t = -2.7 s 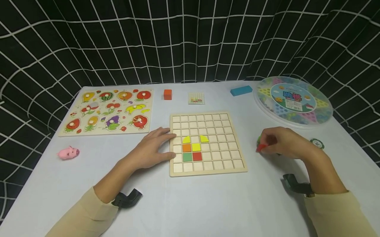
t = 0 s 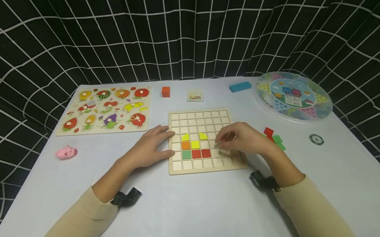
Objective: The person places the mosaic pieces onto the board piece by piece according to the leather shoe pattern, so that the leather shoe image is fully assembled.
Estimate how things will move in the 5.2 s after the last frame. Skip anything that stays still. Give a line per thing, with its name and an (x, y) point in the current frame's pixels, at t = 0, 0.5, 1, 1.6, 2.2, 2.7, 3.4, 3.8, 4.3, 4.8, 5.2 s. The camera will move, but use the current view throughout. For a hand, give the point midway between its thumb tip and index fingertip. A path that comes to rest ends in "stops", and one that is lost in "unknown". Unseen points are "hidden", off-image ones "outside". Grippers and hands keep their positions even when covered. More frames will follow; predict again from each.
lime green square mosaic tile: hidden hidden (261, 138) (251, 136) (222, 146) (216, 153) stops
right hand: (222, 146) (256, 136) (266, 139) (256, 136) (227, 145) (220, 151) (226, 146) (251, 136) (275, 141) (282, 148) (283, 151)

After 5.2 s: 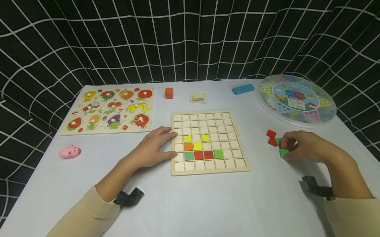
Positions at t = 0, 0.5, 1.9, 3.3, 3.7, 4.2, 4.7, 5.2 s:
green square mosaic tile: (284, 152) (255, 149) (228, 154) stops
green square mosaic tile: (278, 141) (278, 141) (278, 141) (279, 140) (277, 140) (241, 136) (214, 142) (207, 146)
right hand: (286, 154) (260, 148) (232, 154) (282, 141) (279, 139) (246, 135) (217, 139) (212, 144)

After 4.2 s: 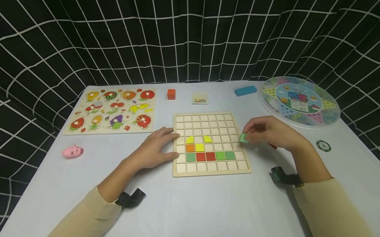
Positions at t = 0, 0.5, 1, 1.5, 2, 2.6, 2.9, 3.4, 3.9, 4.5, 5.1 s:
green square mosaic tile: (244, 138) (216, 143) (209, 147) stops
red square mosaic tile: (274, 135) (274, 135) (274, 135) (274, 135) (274, 135) (273, 135) (272, 135) (272, 134) (272, 132) (245, 137) (220, 145)
right hand: (248, 136) (220, 141) (214, 145) (213, 146) (223, 143) (264, 136) (272, 136) (275, 134) (273, 134) (246, 137) (223, 143)

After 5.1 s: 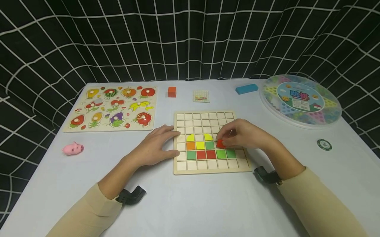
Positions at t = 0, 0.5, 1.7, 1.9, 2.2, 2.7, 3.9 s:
right hand: (224, 142) (224, 144) (263, 135) (271, 137) (277, 142) (276, 143) unknown

